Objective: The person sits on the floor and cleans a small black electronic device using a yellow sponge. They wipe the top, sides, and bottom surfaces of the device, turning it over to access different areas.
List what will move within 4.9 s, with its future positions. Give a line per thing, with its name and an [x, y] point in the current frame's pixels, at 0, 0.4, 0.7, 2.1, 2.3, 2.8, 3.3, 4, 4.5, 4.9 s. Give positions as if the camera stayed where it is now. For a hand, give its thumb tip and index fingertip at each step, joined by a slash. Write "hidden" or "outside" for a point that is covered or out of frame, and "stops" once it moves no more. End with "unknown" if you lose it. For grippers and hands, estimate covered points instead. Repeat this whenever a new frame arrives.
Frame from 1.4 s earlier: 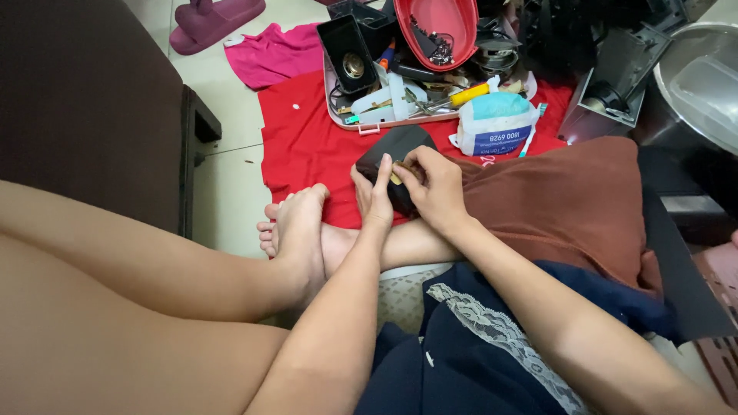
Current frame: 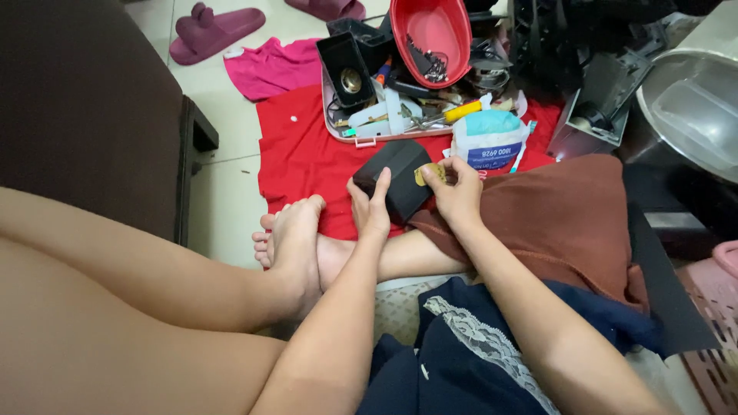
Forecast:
small yellow sponge: [428, 174] [427, 174] [408, 185] [427, 172] [431, 171] [430, 169] [429, 168] [430, 169] [415, 183] [448, 155]
right hand: [424, 170]/[434, 167] [422, 169]/[433, 168] [403, 183]/[415, 177] [421, 172]/[426, 162] [425, 168]/[430, 160] [425, 168]/[429, 159] [424, 167]/[428, 159] [424, 168]/[428, 161] [409, 182]/[413, 173] [443, 153]/[456, 153]

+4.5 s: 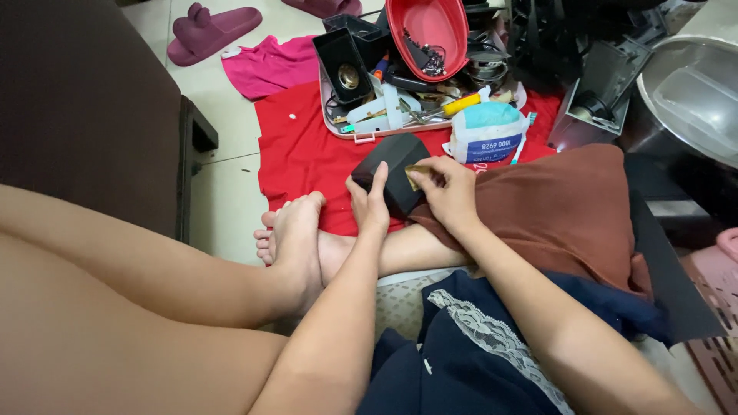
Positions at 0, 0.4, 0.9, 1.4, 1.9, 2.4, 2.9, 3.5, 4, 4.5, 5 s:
small black speaker housing: [394, 169] [399, 173] [397, 173] [409, 169] [407, 168] [408, 167] [409, 167] [407, 165] [408, 162] [396, 165] [399, 167]
small yellow sponge: [416, 176] [450, 148] [429, 148] [455, 153] [434, 160] [433, 161] [414, 177] [407, 171] [401, 166] [413, 139] [413, 139]
brown cloth: [551, 214] [551, 214] [551, 214] [551, 214] [551, 214] [551, 214] [551, 214] [551, 214] [551, 214] [551, 214] [568, 205]
left hand: [384, 163]/[359, 171] [388, 162]/[361, 171] [408, 172]/[358, 168] [432, 199]/[361, 163] [433, 199]/[365, 162] [432, 202]/[373, 157] [427, 205]/[376, 151] [413, 193]/[375, 162] [416, 200]/[373, 164] [427, 188]/[343, 154] [533, 218]/[522, 214]
right hand: [411, 176]/[415, 167] [445, 146]/[458, 146] [420, 149]/[432, 147] [463, 155]/[463, 144] [440, 162]/[444, 150] [439, 161]/[443, 158] [414, 169]/[417, 169] [381, 175]/[401, 148] [389, 191]/[400, 163] [476, 180]/[480, 175] [558, 270]/[549, 255]

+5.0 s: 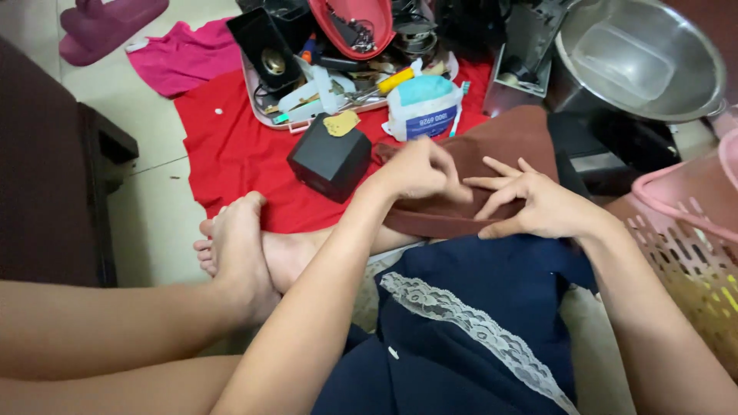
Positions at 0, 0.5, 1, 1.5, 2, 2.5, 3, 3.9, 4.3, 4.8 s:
small black speaker housing: [330, 157] [330, 157] [330, 157] [330, 157] [330, 157] [313, 162] [312, 162] [355, 145] [366, 159] [339, 177]
small yellow sponge: [340, 123] [340, 123] [340, 123] [340, 123] [340, 123] [329, 126] [312, 135] hidden hidden hidden
brown cloth: [490, 179] [511, 172] [490, 226] [477, 224] [453, 229] stops
left hand: [463, 194]/[453, 191] [470, 193]/[474, 182] [485, 192]/[463, 202] [461, 250]/[441, 152] [416, 235]/[401, 176] [395, 221]/[388, 184] [381, 205]/[384, 182] [314, 177]/[340, 196] [325, 160]/[326, 168] [296, 164]/[311, 173]
right hand: [493, 241]/[484, 227] [534, 177]/[527, 176] [528, 195]/[511, 211] [445, 175]/[456, 154] [428, 174]/[438, 145] [296, 166]/[325, 129] [301, 189]/[307, 137] [364, 134]/[358, 114] [397, 145]/[395, 122] [365, 162]/[361, 150]

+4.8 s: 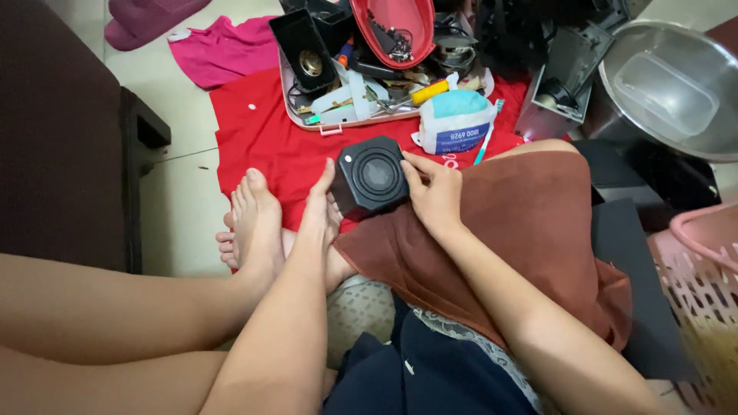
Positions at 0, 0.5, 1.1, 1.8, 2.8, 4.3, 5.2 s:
small yellow sponge: hidden [388, 154] [384, 151] [359, 178] hidden [364, 166] [356, 169]
left hand: [333, 160]/[344, 171] [344, 162]/[350, 167] [342, 157]/[354, 165] [341, 160]/[355, 170] [335, 154]/[354, 165] [344, 163]/[355, 168] [351, 168]/[359, 169]
right hand: [403, 166]/[400, 154] [373, 173]/[362, 173] [377, 166]/[389, 148] [371, 184]/[364, 180] [383, 177]/[392, 183] [366, 182]/[363, 178] [361, 183]/[353, 177]

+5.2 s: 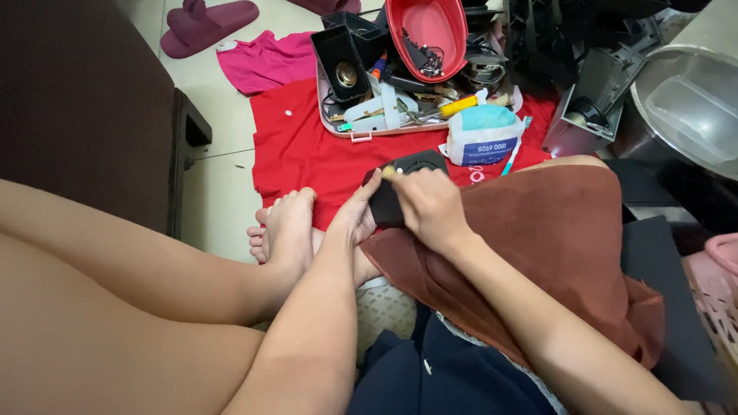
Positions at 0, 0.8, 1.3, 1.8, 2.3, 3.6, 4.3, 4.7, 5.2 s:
small black speaker housing: [399, 188] [407, 188] [406, 187] [411, 185] [407, 178] [382, 168] [391, 176] stops
small yellow sponge: [389, 172] [447, 152] [440, 151] [460, 143] [392, 189] [384, 175] [426, 187] [427, 187] [426, 173]
left hand: [383, 171]/[389, 174] [384, 168]/[393, 176] [386, 166]/[396, 174] [386, 166]/[396, 174] [373, 159]/[391, 172] [336, 162]/[375, 170] [389, 175]/[392, 180] [401, 187]/[395, 188] [401, 195]/[393, 192]
right hand: [395, 183]/[388, 177] [450, 154]/[448, 151] [440, 154]/[441, 153] [459, 150]/[459, 151] [399, 195]/[395, 195] [387, 190]/[380, 166] [403, 185]/[407, 179] [404, 188]/[431, 183] [443, 178]/[446, 173]

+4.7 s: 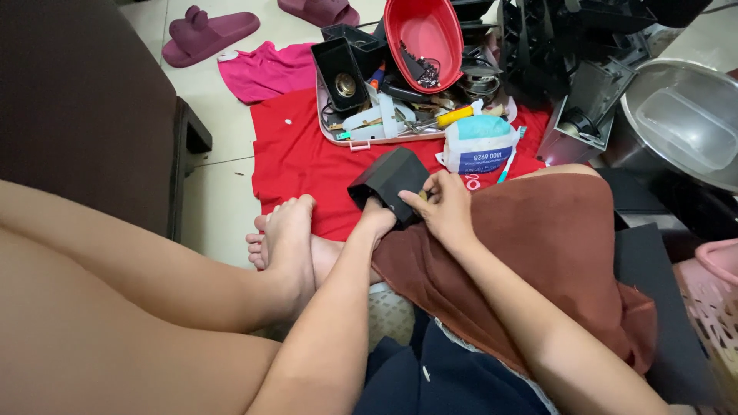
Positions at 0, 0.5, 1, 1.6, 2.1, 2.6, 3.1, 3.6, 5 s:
small yellow sponge: [423, 196] [423, 182] [422, 167] [412, 167] [406, 184] [410, 184] [417, 179] [411, 173] [403, 180]
right hand: [401, 197]/[427, 191] [439, 187]/[442, 182] [419, 179]/[420, 177] [412, 183]/[413, 183] [395, 192]/[410, 203] [398, 190]/[413, 202] [397, 188]/[414, 193] [403, 181]/[411, 189] [392, 193]/[408, 188]

